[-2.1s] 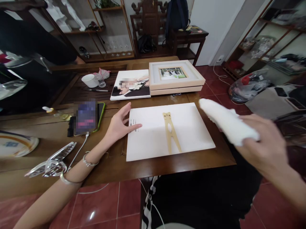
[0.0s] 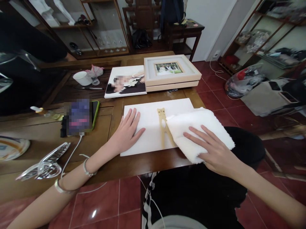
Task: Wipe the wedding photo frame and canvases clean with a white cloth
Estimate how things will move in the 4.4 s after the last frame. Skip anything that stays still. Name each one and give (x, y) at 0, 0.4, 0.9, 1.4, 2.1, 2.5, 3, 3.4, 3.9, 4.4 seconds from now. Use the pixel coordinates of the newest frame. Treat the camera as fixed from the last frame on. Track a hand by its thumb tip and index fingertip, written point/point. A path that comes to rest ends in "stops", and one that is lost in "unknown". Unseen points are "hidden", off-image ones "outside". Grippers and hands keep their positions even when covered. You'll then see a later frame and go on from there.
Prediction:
white folded cloth: (199, 134) (189, 107) (189, 107) (199, 142) (185, 104) (193, 145) (183, 110) (177, 105) (191, 129) (176, 109)
left hand: (144, 129)/(141, 113) (142, 128)/(141, 114) (138, 126)/(140, 114) (138, 126)/(140, 115) unknown
right hand: (200, 152)/(198, 160) (189, 122)/(180, 121) (187, 121)/(179, 120) (200, 162)/(205, 172) (179, 115)/(175, 113) (195, 166)/(193, 173) (175, 123)/(167, 120) (170, 118)/(162, 116) (188, 145)/(178, 146) (169, 126)/(160, 124)

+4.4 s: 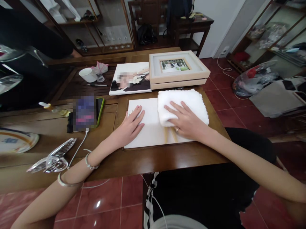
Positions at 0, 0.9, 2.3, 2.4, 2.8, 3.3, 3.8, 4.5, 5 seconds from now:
white folded cloth: (183, 108) (176, 98) (164, 106) (166, 117) (173, 130) (156, 109) (173, 145) (165, 103) (169, 98)
left hand: (143, 124)/(146, 112) (143, 124)/(146, 113) (141, 122)/(145, 111) (140, 123)/(145, 111) (141, 123)/(146, 112) (132, 113)/(133, 99) (141, 120)/(143, 107) (145, 126)/(148, 116) (145, 126)/(147, 115)
right hand: (175, 125)/(165, 123) (169, 108)/(159, 104) (156, 124)/(149, 121) (156, 137)/(151, 134) (165, 150)/(156, 147) (146, 128)/(141, 125) (167, 168)/(163, 167) (165, 116)/(151, 109) (171, 107)/(153, 106)

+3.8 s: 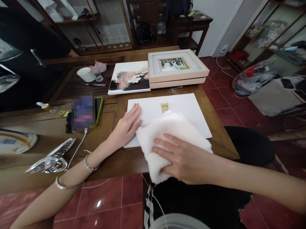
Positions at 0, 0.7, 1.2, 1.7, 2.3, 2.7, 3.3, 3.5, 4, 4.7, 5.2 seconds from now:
white folded cloth: (172, 144) (164, 102) (168, 97) (202, 107) (210, 93) (199, 101) (214, 138) (204, 111) (200, 106) (198, 111) (194, 110)
left hand: (140, 120)/(142, 106) (145, 125)/(147, 115) (144, 125)/(146, 114) (144, 125)/(146, 114) (144, 125)/(146, 114) (144, 125)/(147, 114) (145, 126)/(147, 114) (144, 126)/(147, 114) (144, 125)/(146, 113) stops
right hand: (166, 167)/(162, 166) (164, 115)/(150, 108) (170, 106)/(152, 105) (206, 120)/(191, 121) (213, 108)/(199, 109) (202, 115)/(187, 113) (228, 160)/(209, 161) (213, 126)/(195, 124) (206, 118)/(192, 118) (203, 128)/(188, 126) (192, 126)/(180, 124)

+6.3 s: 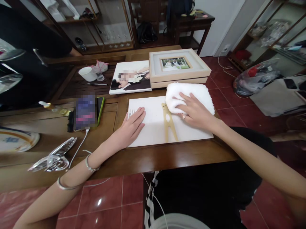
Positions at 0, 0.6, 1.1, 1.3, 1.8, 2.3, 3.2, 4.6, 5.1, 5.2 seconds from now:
white folded cloth: (189, 100) (191, 131) (180, 96) (180, 96) (181, 136) (173, 101) (174, 129) (170, 122) (163, 103) (156, 110)
right hand: (182, 113)/(172, 109) (192, 151)/(181, 153) (174, 108)/(164, 107) (174, 109)/(164, 107) (178, 159)/(172, 160) (170, 115)/(159, 112) (170, 151)/(160, 150) (167, 143)/(157, 141) (155, 120)/(148, 117) (152, 129)/(145, 128)

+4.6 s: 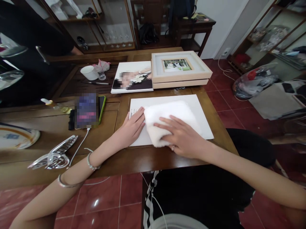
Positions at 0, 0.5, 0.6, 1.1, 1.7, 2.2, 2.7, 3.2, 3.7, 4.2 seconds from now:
white folded cloth: (172, 122) (165, 103) (158, 110) (177, 129) (165, 102) (165, 96) (195, 94) (208, 131) (195, 101) (198, 110)
left hand: (143, 124)/(149, 112) (142, 118)/(143, 104) (140, 116)/(141, 101) (145, 121)/(145, 107) (146, 124)/(150, 113) stops
right hand: (168, 143)/(158, 141) (157, 120)/(150, 116) (154, 129)/(146, 128) (180, 151)/(170, 155) (158, 112)/(151, 111) (152, 104)/(148, 106) (190, 104)/(187, 105) (213, 153)/(208, 158) (192, 114)/(193, 118) (196, 125)/(197, 130)

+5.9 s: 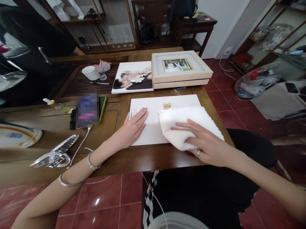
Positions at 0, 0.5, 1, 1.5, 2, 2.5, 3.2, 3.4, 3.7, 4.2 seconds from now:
white folded cloth: (189, 128) (179, 93) (183, 123) (177, 116) (171, 95) (173, 136) (166, 101) (165, 97) (164, 100) (170, 138)
right hand: (189, 146)/(182, 148) (169, 101)/(168, 103) (177, 142)/(170, 142) (173, 132)/(164, 130) (161, 105)/(158, 104) (164, 156)/(161, 155) (157, 113)/(151, 109) (154, 107)/(150, 104) (157, 113)/(150, 110) (157, 159)/(156, 158)

